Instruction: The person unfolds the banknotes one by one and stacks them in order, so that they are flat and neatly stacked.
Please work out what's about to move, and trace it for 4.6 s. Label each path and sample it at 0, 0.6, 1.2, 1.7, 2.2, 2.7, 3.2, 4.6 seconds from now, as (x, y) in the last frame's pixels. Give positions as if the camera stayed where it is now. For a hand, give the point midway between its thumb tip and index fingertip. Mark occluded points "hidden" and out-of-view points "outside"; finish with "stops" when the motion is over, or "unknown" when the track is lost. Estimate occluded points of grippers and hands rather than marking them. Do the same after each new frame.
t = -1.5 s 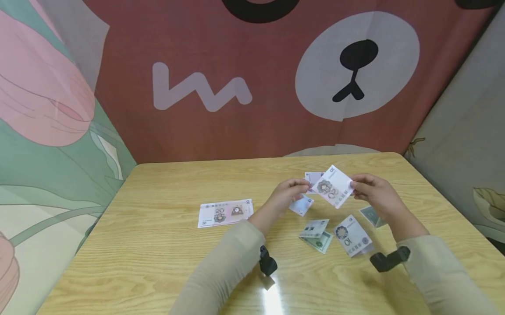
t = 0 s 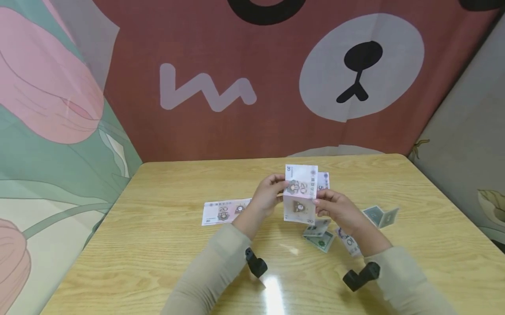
pink 20 banknote: (301, 193) (289, 187) (280, 188) (272, 199) (266, 199) (253, 196) (239, 196) (232, 204)
left hand: (291, 180) (276, 177) (261, 182) (249, 192) (240, 199) (229, 199) (217, 201) (209, 207)
right hand: (316, 201) (301, 210) (302, 200) (297, 204) (295, 202) (282, 196) (265, 194) (257, 201)

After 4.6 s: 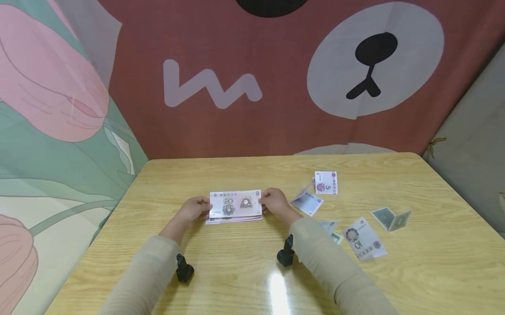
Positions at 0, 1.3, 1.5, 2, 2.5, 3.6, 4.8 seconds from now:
pink 20 banknote: (236, 204) (232, 208) (232, 208) (230, 212) (225, 217) stops
left hand: (213, 206) (211, 211) (211, 211) (209, 208) (209, 206) (235, 205) (269, 207)
right hand: (261, 201) (262, 205) (261, 205) (262, 205) (267, 200) (292, 196) (309, 192)

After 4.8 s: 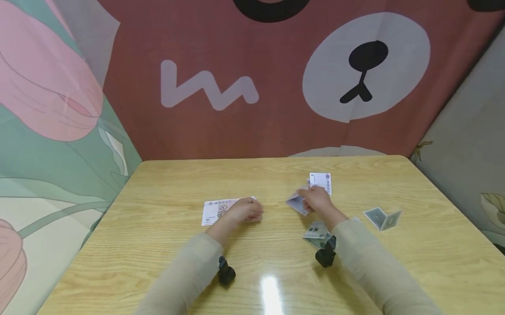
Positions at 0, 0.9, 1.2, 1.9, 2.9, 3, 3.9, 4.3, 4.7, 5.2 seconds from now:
blue 10 banknote: (298, 202) (298, 193) (298, 195) (292, 196) (283, 203) (281, 203) (269, 205) (261, 202) (251, 197) (241, 200)
left hand: (264, 208) (276, 205) (277, 204) (277, 198) (262, 205) (259, 205) (243, 205) (235, 203) (226, 200) (216, 204)
right hand: (304, 193) (311, 195) (311, 196) (305, 199) (304, 201) (304, 202) (295, 203) (285, 200) (273, 194) (262, 197)

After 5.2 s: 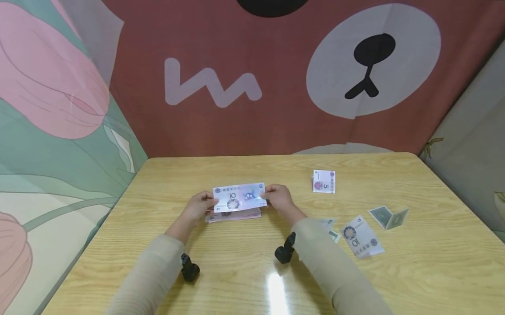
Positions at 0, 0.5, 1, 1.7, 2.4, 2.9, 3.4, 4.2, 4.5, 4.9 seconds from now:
blue 10 banknote: (240, 197) (235, 201) (234, 203) (234, 206) stops
left hand: (219, 201) (215, 203) (213, 207) (211, 207) (214, 203) (233, 201) (252, 204) (275, 213) (282, 216) (293, 219)
right hand: (264, 194) (260, 199) (259, 200) (261, 202) (274, 196) (289, 195) (306, 200) (337, 209) (349, 212) (366, 212)

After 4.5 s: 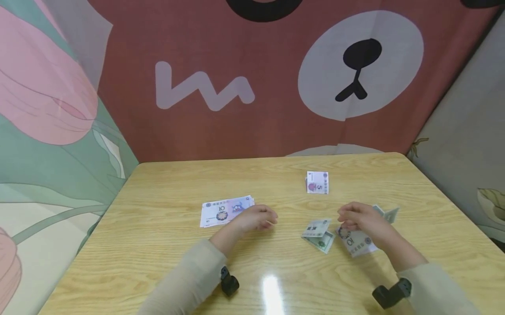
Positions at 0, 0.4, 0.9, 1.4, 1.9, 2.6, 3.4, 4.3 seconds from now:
blue 10 banknote: (357, 241) (357, 241) (357, 241) (354, 234) (355, 235) (355, 222) (349, 210) (332, 211)
left hand: (278, 217) (289, 220) (300, 221) (308, 223) (309, 222) (321, 220) (333, 208) (320, 204)
right hand: (343, 211) (360, 211) (371, 218) (367, 232) (371, 234) (374, 215) (368, 203) (345, 200)

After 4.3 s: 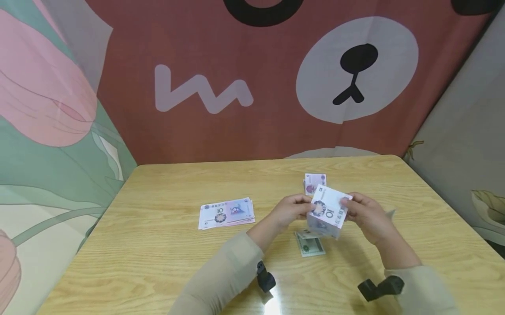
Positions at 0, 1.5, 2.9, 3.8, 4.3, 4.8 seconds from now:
blue 10 banknote: (329, 210) (298, 199) (268, 210) (247, 204) (237, 202) (230, 204)
left hand: (318, 205) (287, 194) (248, 207) (224, 207) (215, 205) (208, 207)
right hand: (342, 201) (317, 209) (296, 214) (274, 201) (263, 197) (254, 200)

